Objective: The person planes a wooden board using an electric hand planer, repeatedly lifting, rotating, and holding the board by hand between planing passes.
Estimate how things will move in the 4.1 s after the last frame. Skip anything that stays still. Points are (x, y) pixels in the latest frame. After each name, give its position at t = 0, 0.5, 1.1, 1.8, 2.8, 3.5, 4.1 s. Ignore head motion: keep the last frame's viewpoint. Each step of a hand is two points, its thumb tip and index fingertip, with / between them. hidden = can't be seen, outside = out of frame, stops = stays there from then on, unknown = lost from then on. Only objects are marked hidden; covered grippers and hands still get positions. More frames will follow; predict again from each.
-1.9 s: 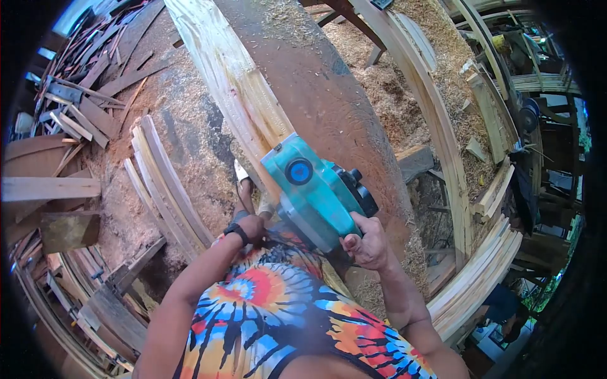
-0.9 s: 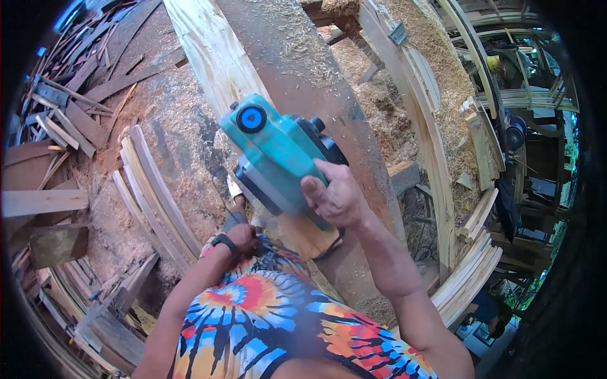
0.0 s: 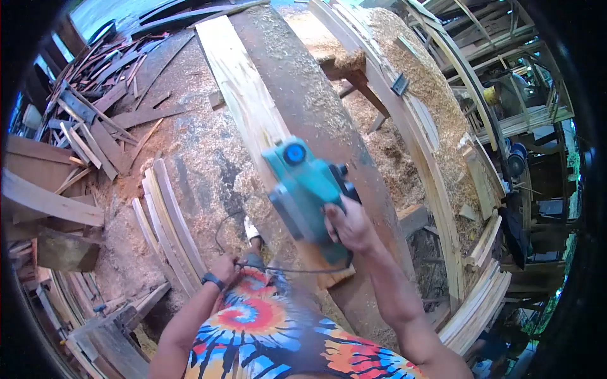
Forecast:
teal electric hand planer: (309, 194) (355, 279) (327, 222) (260, 95) (215, 16) (224, 17) (388, 256)
left hand: (244, 261)/(238, 263) (280, 288)/(278, 284) (257, 269)/(258, 266) (219, 219)/(222, 214) (216, 170)/(215, 174) (225, 195)/(227, 204) (316, 262)/(309, 257)
right hand: (327, 204)/(325, 215) (375, 312)/(371, 306) (355, 259)/(353, 259) (276, 100)/(283, 124) outside/(229, 19) (229, 14)/(236, 21) (413, 263)/(397, 261)

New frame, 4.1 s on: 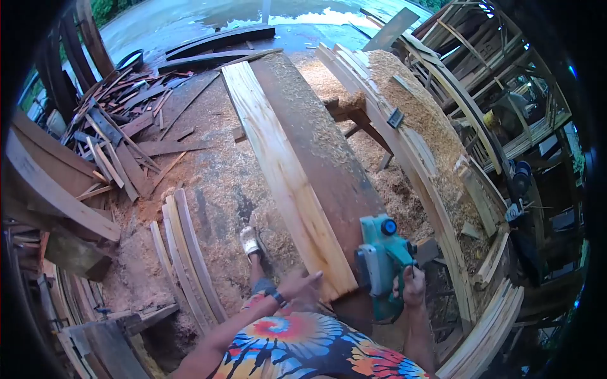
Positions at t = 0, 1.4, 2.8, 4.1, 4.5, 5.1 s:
teal electric hand planer: (386, 263) (412, 300) (413, 300) (409, 302) (407, 299) (403, 296)
long pale wooden board: (283, 175) (239, 115) (251, 115) (296, 95) (287, 173) (281, 183)
left hand: (321, 275)/(316, 275) (370, 322)/(383, 262) (386, 317)/(402, 255) (420, 271)/(447, 212) (349, 279)/(357, 284) (318, 272)/(314, 280)
right hand: (409, 266)/(396, 269) (420, 306)/(407, 307) (421, 306)/(407, 307) (418, 304)/(405, 305) stops

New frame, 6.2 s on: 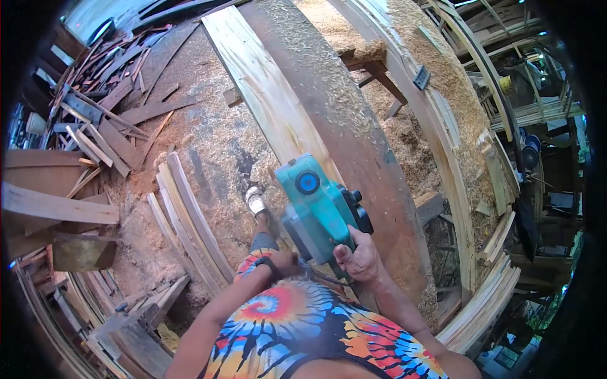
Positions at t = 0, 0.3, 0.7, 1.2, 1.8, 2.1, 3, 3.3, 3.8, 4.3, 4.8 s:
teal electric hand planer: (321, 210) (281, 140) (230, 53) (229, 45) (290, 137) (251, 72) (248, 69) (373, 249) (420, 297) stops
long pale wooden board: (277, 114) (277, 114) (277, 114) (277, 114) (277, 114) (277, 114) (277, 114) (277, 114) (277, 114) (289, 129) (297, 85)
left hand: (302, 267)/(296, 263) (265, 239)/(262, 237) (252, 209)/(250, 210) (229, 202)/(223, 203) (241, 214)/(240, 213) (234, 206)/(227, 205) (255, 243)/(252, 250) (311, 280)/(305, 265) (353, 268)/(342, 271) (371, 298)/(379, 288) (414, 349)/(429, 331)
right hand: (338, 251)/(333, 238) (290, 168)/(299, 171) (221, 48)/(233, 60) (234, 30)/(236, 55) (308, 166)/(314, 180) (252, 76)/(267, 96) (240, 70)/(246, 56) (386, 266)/(382, 252) (439, 303)/(426, 299) stops

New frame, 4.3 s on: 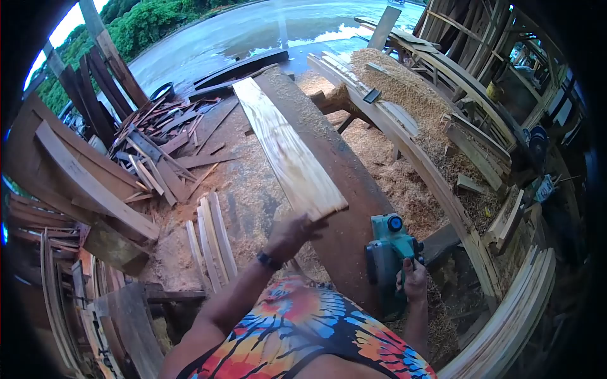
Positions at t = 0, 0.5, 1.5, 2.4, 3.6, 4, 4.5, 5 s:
long pale wooden board: (289, 156) (285, 121) (249, 107) (233, 113) (246, 109) (255, 106) (263, 102) (276, 94)
left hand: (300, 209)/(316, 214) (276, 163)/(297, 159) (198, 120)/(237, 108) (177, 125)/(226, 110) (187, 125)/(235, 107) (192, 122)/(246, 104) (201, 116)/(258, 99) (213, 106)/(270, 88)

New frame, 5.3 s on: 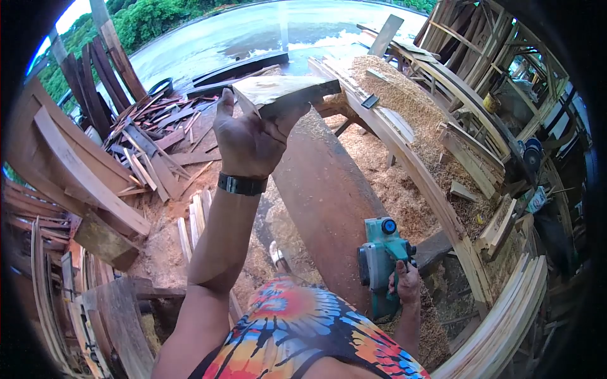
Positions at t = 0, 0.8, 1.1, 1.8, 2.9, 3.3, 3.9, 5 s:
teal electric hand planer: (384, 260) (384, 260) (385, 259) (386, 260) (386, 259) (386, 257) (383, 252) (339, 234)
long pale wooden board: (279, 93) (275, 94) (270, 98) (247, 104) (238, 109) (274, 164) (283, 171) (287, 182)
left hand: (223, 94)/(280, 80) (213, 96)/(275, 86) (205, 102)/(264, 90) (183, 110)/(239, 99) (176, 116)/(229, 106) (274, 202)/(287, 205) (293, 213)/(291, 221) (272, 192)/(284, 201)
right hand: (401, 259)/(393, 268) (401, 259)/(390, 262) (401, 260)/(391, 262) (400, 260)/(394, 268) (401, 260)/(394, 269) (402, 260)/(392, 265) (403, 261)/(394, 270) (357, 250)/(360, 262)

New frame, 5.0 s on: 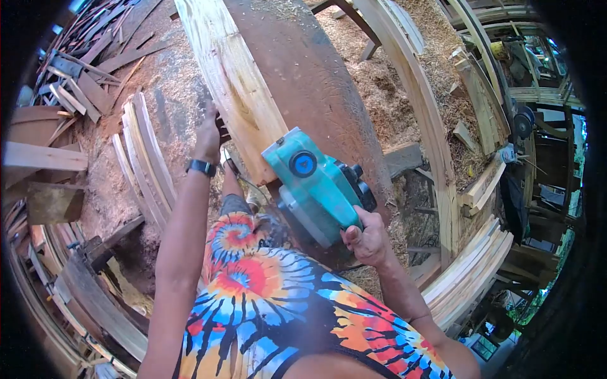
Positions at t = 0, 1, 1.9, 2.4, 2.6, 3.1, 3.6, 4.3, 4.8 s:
teal electric hand planer: (319, 188) (304, 168) (278, 133) (246, 85) (238, 70) (204, 24) outside outside (226, 50)
long pale wooden board: (233, 81) outside stops
left hand: (209, 101)/(229, 109) (293, 234)/(295, 232) (276, 242)/(277, 241) (244, 219)/(247, 215) (232, 212)/(236, 211) (216, 195)/(217, 195) (193, 157)/(200, 152) (168, 138)/(171, 135) (170, 171)/(166, 180)
right hand: (351, 233)/(345, 226) (333, 210)/(337, 211) (308, 168)/(317, 179) (270, 95)/(280, 115) (258, 70)/(271, 99) (210, 12)/(229, 36) outside outside (251, 52)/(256, 79)

